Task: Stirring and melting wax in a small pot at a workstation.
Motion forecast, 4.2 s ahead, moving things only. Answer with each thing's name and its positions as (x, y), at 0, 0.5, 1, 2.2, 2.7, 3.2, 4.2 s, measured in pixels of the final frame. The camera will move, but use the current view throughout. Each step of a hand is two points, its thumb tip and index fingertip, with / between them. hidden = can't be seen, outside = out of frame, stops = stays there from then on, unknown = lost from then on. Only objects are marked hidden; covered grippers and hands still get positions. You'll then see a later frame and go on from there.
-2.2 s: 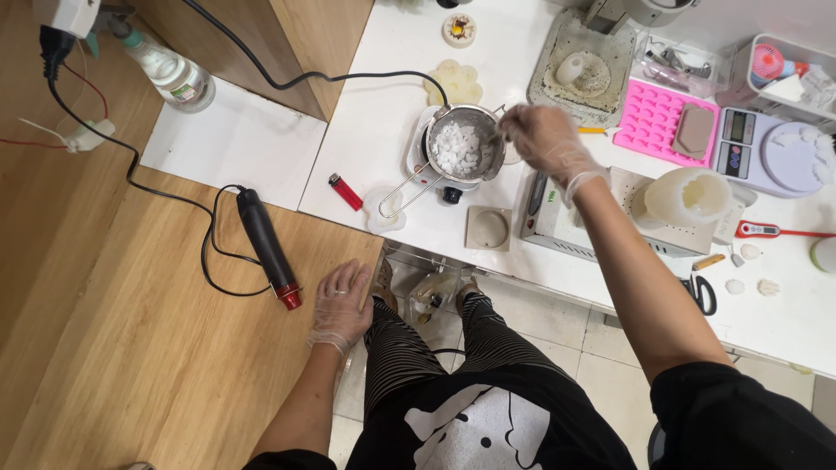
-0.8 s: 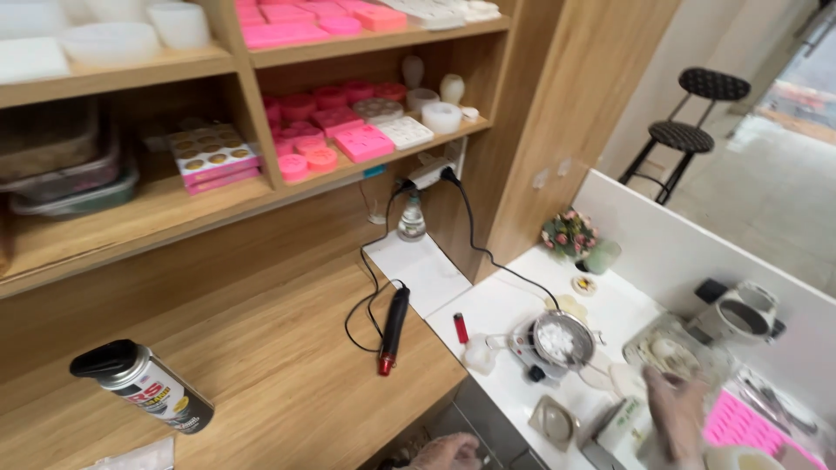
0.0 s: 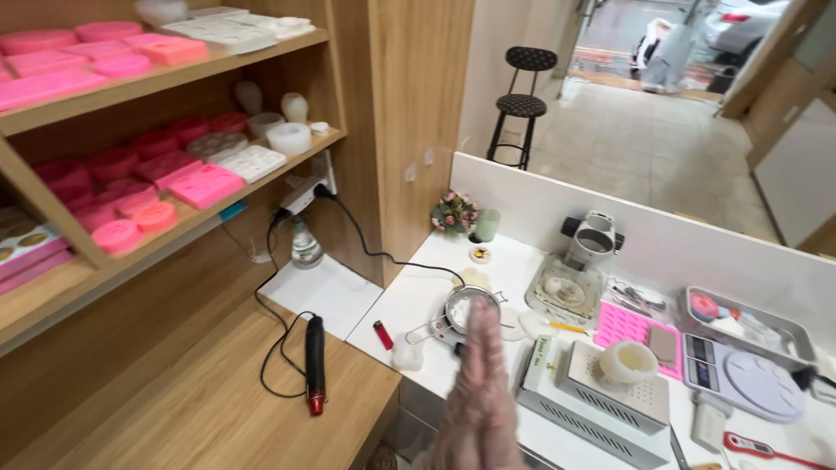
right hand: (503, 389)/(498, 333) (423, 398)/(425, 356) (535, 398)/(490, 408) (450, 417)/(414, 392) (489, 420)/(478, 409) (484, 383)/(490, 357) (432, 402)/(419, 358)

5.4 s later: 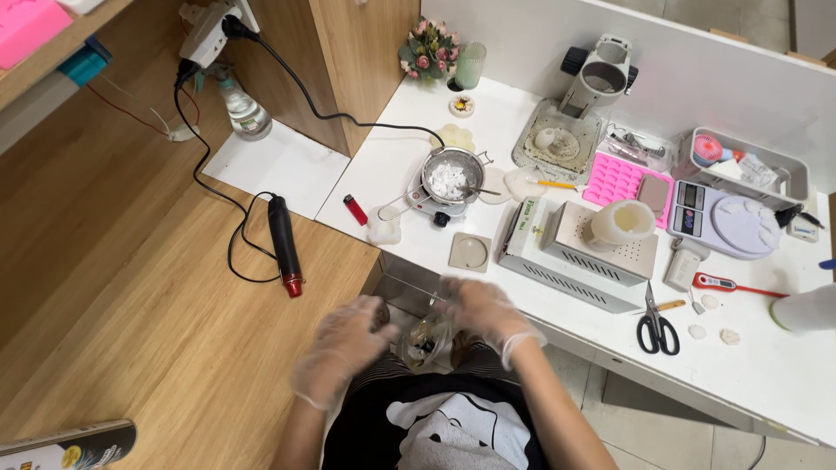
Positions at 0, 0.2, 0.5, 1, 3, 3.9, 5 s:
metal stirring spoon: (481, 191) (481, 191) (485, 192) (481, 183) (417, 107) (480, 180) (478, 176)
left hand: (393, 330)/(375, 303) (361, 360)/(337, 308) (362, 368)/(335, 311) (355, 366)/(337, 310) (367, 339)/(335, 288) (353, 365)/(337, 309) (354, 364)/(338, 310)
right hand: (432, 307)/(442, 278) (458, 246)/(488, 216) (493, 196)/(505, 189) (496, 170)/(491, 171) outside/(31, 173) (496, 172)/(504, 169) (494, 175)/(491, 173)

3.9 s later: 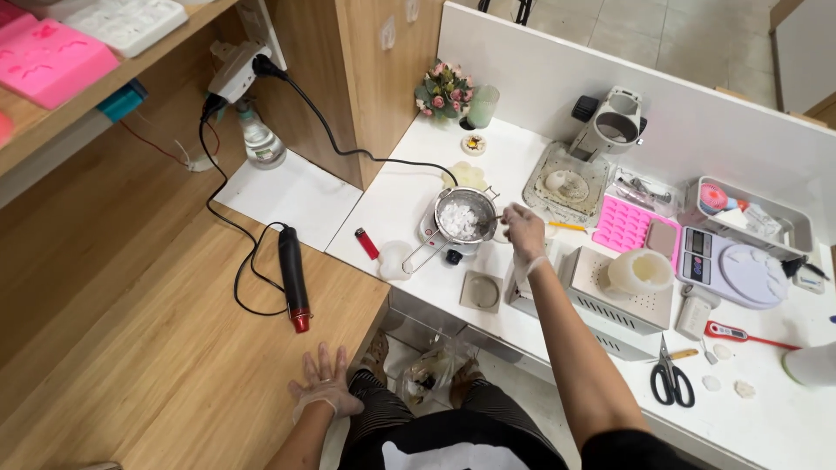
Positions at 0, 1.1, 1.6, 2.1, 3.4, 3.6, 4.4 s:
right hand: (506, 210)/(512, 206) (505, 214)/(501, 211) (500, 212)/(495, 210) (495, 218)/(492, 215) (508, 223)/(505, 217) (500, 226)/(495, 223) (492, 219)/(485, 220)

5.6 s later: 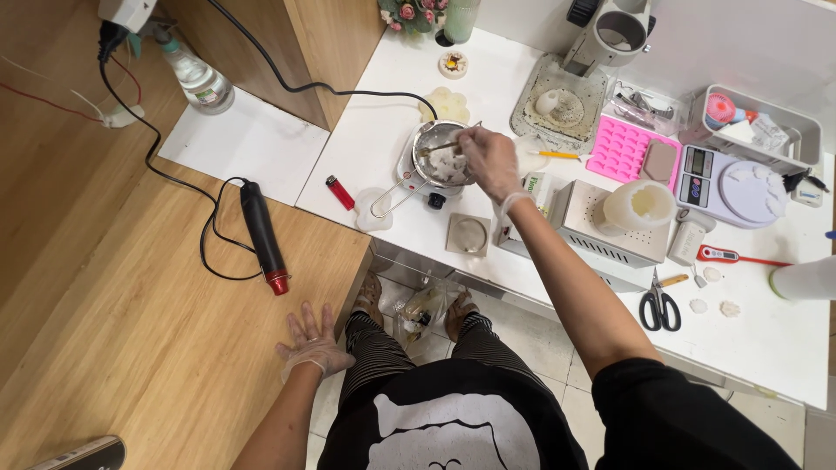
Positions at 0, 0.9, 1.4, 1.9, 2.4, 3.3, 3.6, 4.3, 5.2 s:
metal stirring spoon: (441, 146) (447, 137) (464, 140) (457, 149) (462, 141) (468, 143) (475, 152) (476, 136) (475, 137)
right hand: (462, 140)/(455, 142) (461, 138)/(457, 138) (472, 137)/(466, 137) (469, 156)/(461, 150) (473, 148)/(470, 146) (478, 150)/(474, 147) (484, 156)/(480, 152) (491, 130)/(488, 128) (491, 123)/(492, 123)

